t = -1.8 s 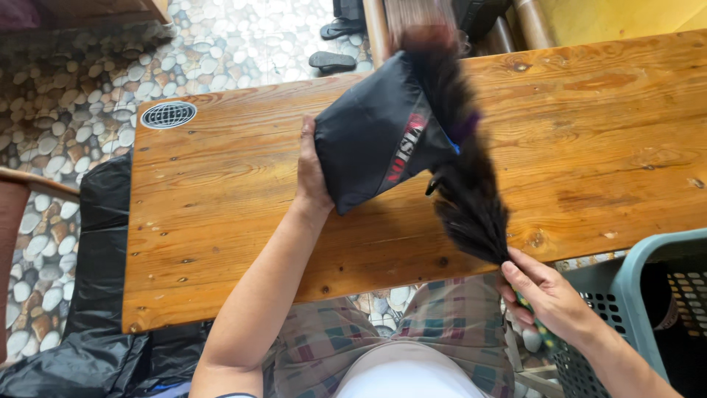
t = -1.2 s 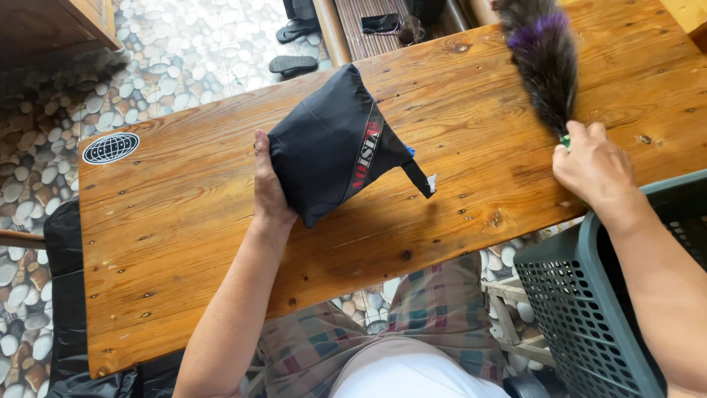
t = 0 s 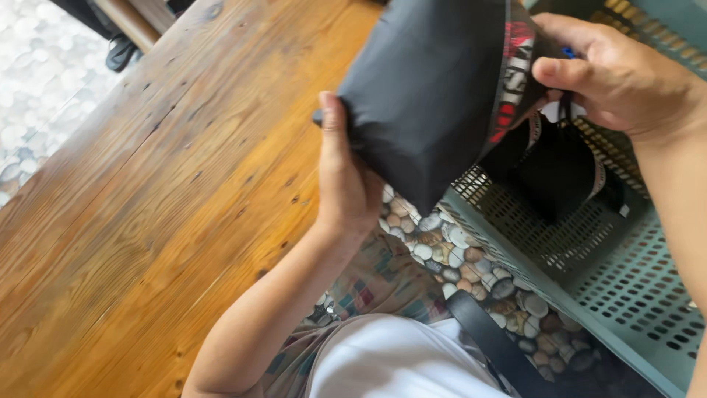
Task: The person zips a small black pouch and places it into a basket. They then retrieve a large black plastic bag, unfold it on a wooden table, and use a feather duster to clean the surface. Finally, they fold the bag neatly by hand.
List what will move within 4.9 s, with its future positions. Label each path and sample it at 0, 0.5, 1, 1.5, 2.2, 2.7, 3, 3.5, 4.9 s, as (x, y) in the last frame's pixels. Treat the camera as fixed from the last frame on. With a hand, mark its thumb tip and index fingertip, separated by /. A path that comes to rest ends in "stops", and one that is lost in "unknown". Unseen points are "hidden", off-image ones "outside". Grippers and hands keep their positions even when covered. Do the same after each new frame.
small black pouch: (436, 94) (532, 145) (469, 173) (480, 162) (502, 179) hidden hidden hidden hidden
left hand: (328, 99)/(373, 83) (506, 189)/(489, 161) (506, 209)/(483, 198) (505, 186)/(490, 184) (456, 216)/(437, 220) (88, 234)/(72, 233) (106, 203)/(71, 187) (15, 244)/(18, 220) outside
right hand: (537, 68)/(500, 37) (574, 135)/(566, 118) (482, 170)/(499, 148) (477, 195)/(489, 148) (511, 163)/(521, 154) (368, 91)/(361, 70) (168, 206)/(149, 167) (104, 229)/(84, 206) (56, 334)/(27, 321)

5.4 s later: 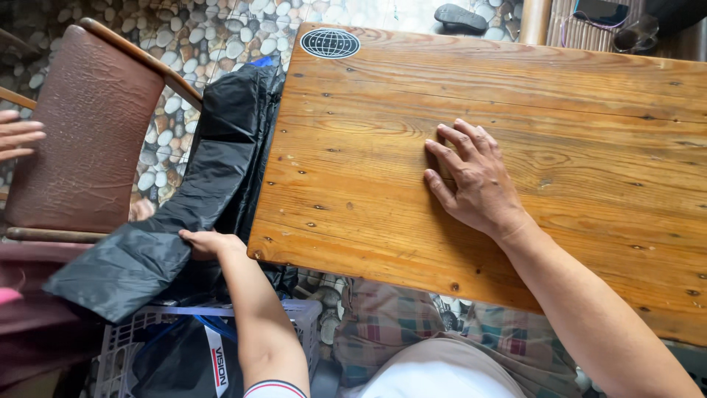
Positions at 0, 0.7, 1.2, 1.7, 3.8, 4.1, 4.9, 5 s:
feather duster with green handle: hidden hidden hidden hidden outside (574, 211) (605, 236) (522, 247)
large black plastic bag: (193, 205) (71, 241) outside (170, 149) (578, 153) (586, 152) (585, 151) (573, 149)
left hand: (182, 230)/(184, 237) (76, 252)/(75, 267) outside unknown
right hand: (426, 172)/(427, 144) (402, 190)/(402, 152) (239, 304)/(253, 198) (450, 146)/(471, 91) outside (523, 310)/(521, 278) (579, 345)/(580, 290) (559, 352)/(559, 293)

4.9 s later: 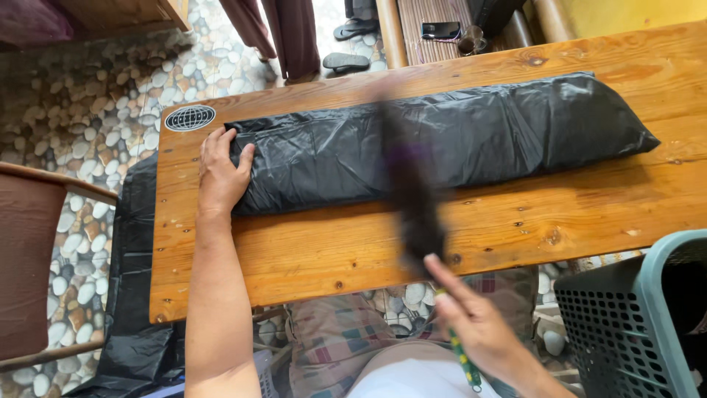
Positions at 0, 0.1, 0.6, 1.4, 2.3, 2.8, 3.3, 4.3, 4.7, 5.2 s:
feather duster with green handle: (414, 205) (352, 234) (409, 217) (626, 170) (681, 372) (583, 190) (541, 178) (470, 202) (459, 219) (443, 220)
large black plastic bag: (442, 142) (435, 143) (443, 140) (427, 145) (450, 197) (453, 183) (461, 150) stops
left hand: (250, 147)/(233, 131) (249, 148)/(233, 132) (290, 144)/(285, 123) (354, 119)/(347, 113) (387, 307)/(367, 303) (386, 241)/(370, 180) (311, 164)/(287, 131) (283, 160)/(266, 137) (289, 165)/(268, 137) (275, 160)/(265, 127)
right hand: (447, 299)/(440, 254) (431, 311)/(423, 262) (473, 307)/(468, 268) (603, 270)/(600, 243) outside/(661, 356) (583, 291)/(596, 264) (509, 287)/(527, 252) (521, 306)/(521, 271) (490, 333)/(487, 295) (467, 335)/(464, 294)

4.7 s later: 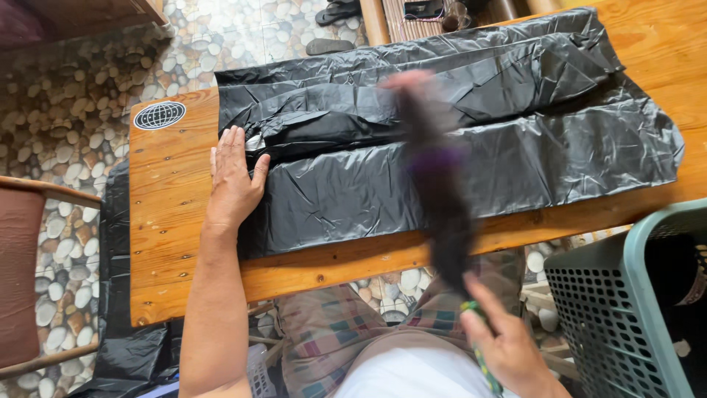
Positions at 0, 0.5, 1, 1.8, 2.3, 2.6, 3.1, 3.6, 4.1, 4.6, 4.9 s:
feather duster with green handle: (442, 205) (425, 207) (356, 238) (597, 201) (595, 198) (592, 203) (593, 200) (580, 183) (441, 205) (679, 211) (564, 149)
large black plastic bag: (436, 135) (437, 135) (441, 134) (430, 136) (431, 129) (436, 125) (435, 132) (443, 133) (446, 133) (426, 141) (426, 146)
left hand: (265, 159)/(242, 131) (249, 155)/(237, 121) (229, 137)/(216, 116) (359, 148)/(359, 110) (352, 140)/(367, 101) (363, 137)/(369, 102) (367, 110)/(362, 105) (368, 58)/(350, 66) (370, 74)/(352, 77) (354, 121)/(352, 121) (336, 151)/(313, 108)
right hand: (475, 317)/(472, 279) (452, 321)/(449, 280) (454, 333)/(443, 295) (574, 308)/(581, 286) (569, 312)/(574, 290) (566, 315)/(570, 290) (566, 323)/(577, 296) (556, 286)/(558, 262) (436, 303)/(430, 270) (631, 293)/(636, 279) (540, 255)/(544, 236)

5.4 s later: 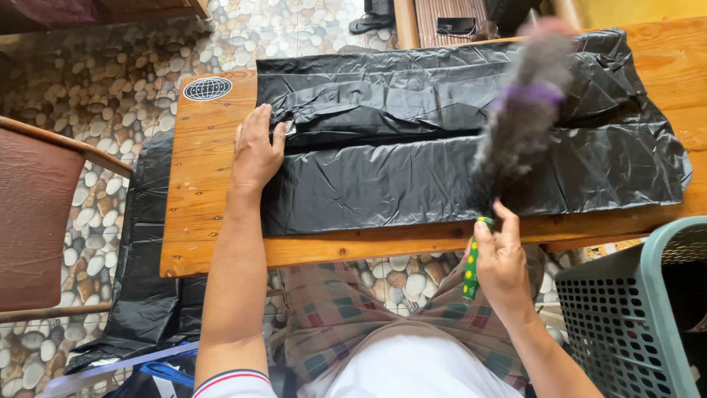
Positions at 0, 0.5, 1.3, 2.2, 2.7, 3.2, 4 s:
feather duster with green handle: (519, 133) (509, 150) (514, 144) (363, 162) (514, 96) (682, 23) hidden
left hand: (283, 126)/(270, 107) (280, 127)/(274, 112) (277, 130)/(273, 114) (279, 135)/(274, 116) (278, 133)/(274, 114) (320, 118)/(314, 93) (314, 129)/(312, 122)
right hand: (476, 231)/(484, 206) (500, 237)/(507, 215) (490, 249)/(499, 217) (438, 247)/(435, 211) unknown

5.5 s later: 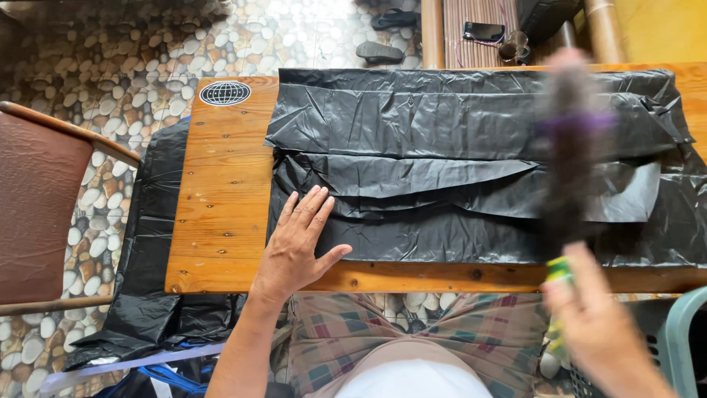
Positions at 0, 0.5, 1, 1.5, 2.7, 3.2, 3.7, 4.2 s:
feather duster with green handle: (569, 171) (336, 232) (535, 192) (688, 211) (593, 196) outside outside (613, 160)
large black plastic bag: (475, 168) (475, 165) (487, 167) (495, 172) (482, 168) (486, 165) (471, 169) (477, 173)
left hand: (350, 246)/(333, 199) (337, 232)/(314, 193) (331, 223)/(317, 202) (333, 171)/(325, 160) (398, 106)/(393, 87) (402, 146)/(403, 160) (393, 208)/(397, 214) (382, 218)/(398, 209)
right hand: (558, 286)/(576, 247) (413, 329)/(406, 281) (512, 315)/(524, 277) (588, 309)/(613, 283) (645, 381)/(645, 328) (696, 357)/outside (680, 352)/outside (587, 307)/(601, 260)

